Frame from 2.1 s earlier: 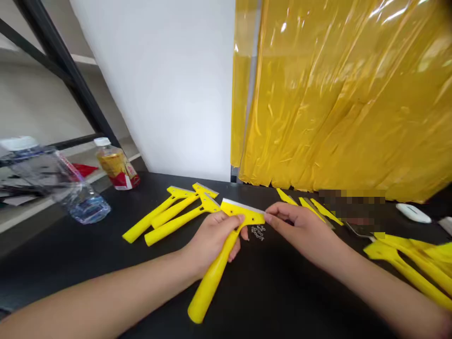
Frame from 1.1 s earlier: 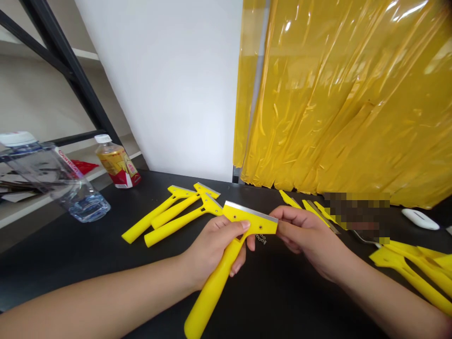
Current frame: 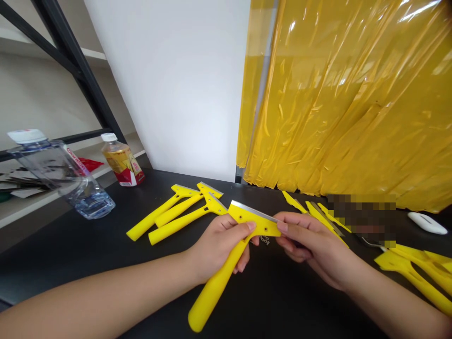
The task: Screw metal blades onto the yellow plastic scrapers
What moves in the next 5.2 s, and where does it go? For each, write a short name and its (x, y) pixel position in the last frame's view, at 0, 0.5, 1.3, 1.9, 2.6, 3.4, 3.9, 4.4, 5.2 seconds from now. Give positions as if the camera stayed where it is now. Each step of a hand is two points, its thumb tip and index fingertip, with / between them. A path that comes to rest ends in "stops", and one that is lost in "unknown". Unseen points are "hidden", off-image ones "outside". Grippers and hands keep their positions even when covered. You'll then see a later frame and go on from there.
yellow plastic scraper with blade: (230, 263) (232, 262) (222, 249) (222, 254) (222, 254) (222, 256) stops
small dark-handled screwdriver: hidden hidden (300, 204) (295, 226) (292, 229) (294, 226) (299, 226) (296, 224) (297, 218)
left hand: (256, 222)/(257, 244) (259, 221)/(264, 240) (250, 208)/(246, 219) (251, 211)/(246, 221) (251, 211)/(247, 223) (252, 213)/(247, 224) stops
right hand: (276, 224)/(275, 241) (273, 223)/(277, 239) (294, 202)/(284, 208) (280, 226)/(281, 228) (277, 229)/(279, 230) (279, 226)/(282, 230) (283, 225)/(286, 232) (281, 224)/(283, 229) (282, 217)/(284, 226)

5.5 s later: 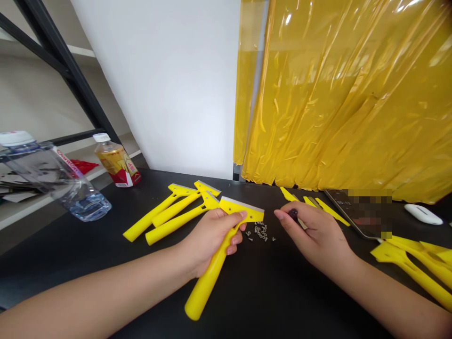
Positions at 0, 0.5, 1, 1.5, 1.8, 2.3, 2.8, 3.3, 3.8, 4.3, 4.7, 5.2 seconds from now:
yellow plastic scraper with blade: (220, 256) (220, 260) (221, 268) (221, 268) (220, 269) (220, 270) (220, 269) stops
small dark-handled screwdriver: (293, 215) (309, 218) (296, 232) (296, 236) (294, 238) (280, 228) (277, 225) (271, 226) (272, 223) (269, 225) (273, 223) (273, 223)
small silver screw: hidden (287, 230) (257, 231) (258, 233) (258, 234) (258, 235) (256, 236) (254, 235) (253, 232) stops
left hand: (250, 213)/(242, 222) (251, 217)/(243, 229) (258, 226)/(251, 238) (260, 228)/(251, 241) (261, 229)/(251, 242) (259, 229)/(250, 240) (259, 230)/(249, 238) (258, 228)/(249, 237) (256, 227)/(248, 235) stops
right hand: (279, 213)/(279, 220) (293, 215)/(295, 223) (291, 232)/(292, 234) (289, 238)/(289, 239) (285, 237)/(287, 240) (287, 231)/(290, 239) (284, 225)/(287, 229) (277, 226)/(282, 226) (277, 222)/(286, 230) (283, 225)/(288, 232) stops

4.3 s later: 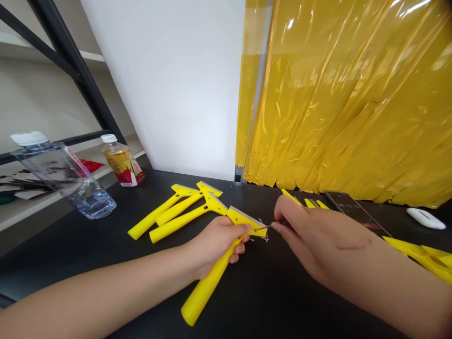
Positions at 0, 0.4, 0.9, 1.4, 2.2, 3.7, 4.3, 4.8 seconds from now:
yellow plastic scraper with blade: (222, 264) (222, 264) (222, 264) (222, 262) (224, 257) (245, 263) (240, 252) (239, 248)
small dark-handled screwdriver: (270, 225) (274, 223) (274, 223) (271, 225) (282, 211) hidden hidden hidden
small silver screw: (255, 230) (255, 230) (255, 230) (254, 229) (255, 222) (290, 253) (281, 239) (279, 231)
left hand: (257, 227)/(248, 236) (256, 226)/(249, 236) (255, 228)/(248, 237) (255, 227)/(248, 234) (248, 219)/(246, 227) (270, 240)/(268, 258) (264, 228)/(261, 247) (259, 216)/(258, 215)
right hand: (284, 225)/(289, 232) (285, 227)/(286, 233) (286, 225)/(287, 232) (284, 228)/(288, 233) (273, 216)/(278, 216) (262, 221)/(264, 227) (268, 208)/(258, 222) (270, 209)/(267, 220)

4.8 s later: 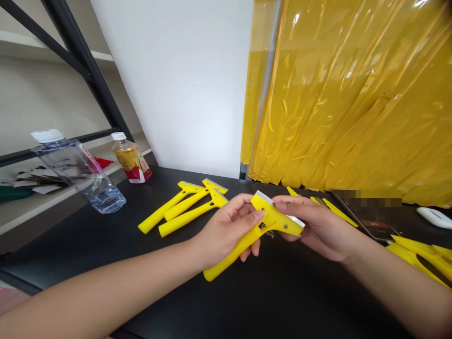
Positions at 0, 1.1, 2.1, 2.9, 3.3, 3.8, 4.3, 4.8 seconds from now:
yellow plastic scraper with blade: (246, 242) (238, 228) (233, 223) (233, 224) (233, 224) (233, 225) (234, 225) (238, 237)
small dark-handled screwdriver: hidden (291, 195) (290, 195) (294, 192) (296, 191) (295, 192) (293, 191) (300, 199)
small silver screw: (285, 226) (269, 206) (259, 195) (259, 197) (259, 196) (259, 196) (260, 196) (268, 219)
left hand: (266, 211)/(265, 210) (252, 198)/(249, 205) (243, 190)/(238, 197) (242, 191)/(239, 200) (244, 192)/(240, 199) (244, 193)/(241, 200) (244, 193)/(241, 200) (252, 205)/(250, 211)
right hand: (277, 205)/(273, 215) (280, 195)/(281, 202) (279, 195)/(280, 204) (283, 193)/(286, 201) (285, 192)/(287, 199) (283, 192)/(286, 199) (282, 193)/(285, 200) (303, 194)/(300, 199)

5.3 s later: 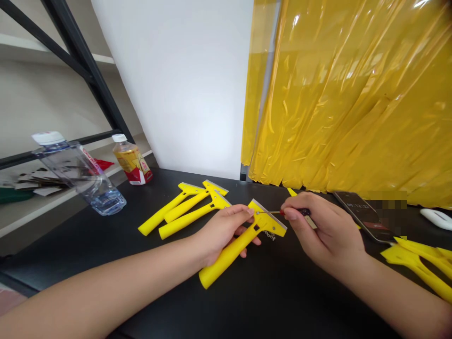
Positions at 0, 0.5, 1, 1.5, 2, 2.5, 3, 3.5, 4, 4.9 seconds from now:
small dark-handled screwdriver: (287, 212) (284, 218) (280, 210) (277, 215) (276, 217) (279, 218) (279, 217) (281, 213) (281, 214) (278, 215)
right hand: (285, 212)/(286, 215) (283, 218)/(284, 221) (282, 214)/(279, 212) (284, 217)/(291, 222) (285, 214)/(297, 222) (281, 221)/(290, 226) (287, 220)/(292, 225) (286, 216)/(287, 213) (284, 217)/(291, 221) (278, 219)/(290, 222)

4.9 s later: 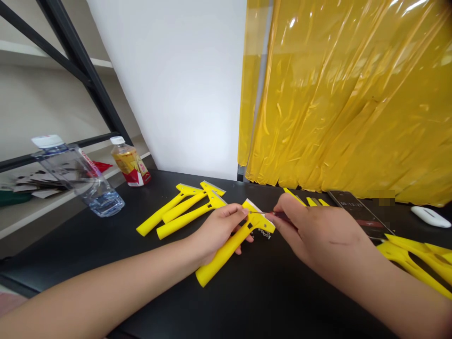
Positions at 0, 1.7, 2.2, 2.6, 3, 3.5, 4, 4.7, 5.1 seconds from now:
yellow plastic scraper with blade: (234, 241) (192, 238) stops
yellow plastic scraper without blade: hidden hidden (235, 245) (231, 252) (227, 248) (227, 248) (227, 249) (227, 257) (227, 259)
metal blade strip: hidden (315, 231) (315, 231) (315, 231) (315, 231) (312, 226) (304, 246) (301, 271) (298, 259)
left hand: (253, 209)/(252, 217) (267, 227)/(270, 238) (242, 200)/(254, 227) (245, 203)/(246, 224) (249, 208)/(243, 221) (256, 214)/(249, 224) (259, 217)/(251, 227) (262, 220)/(254, 234) (263, 223)/(257, 232)

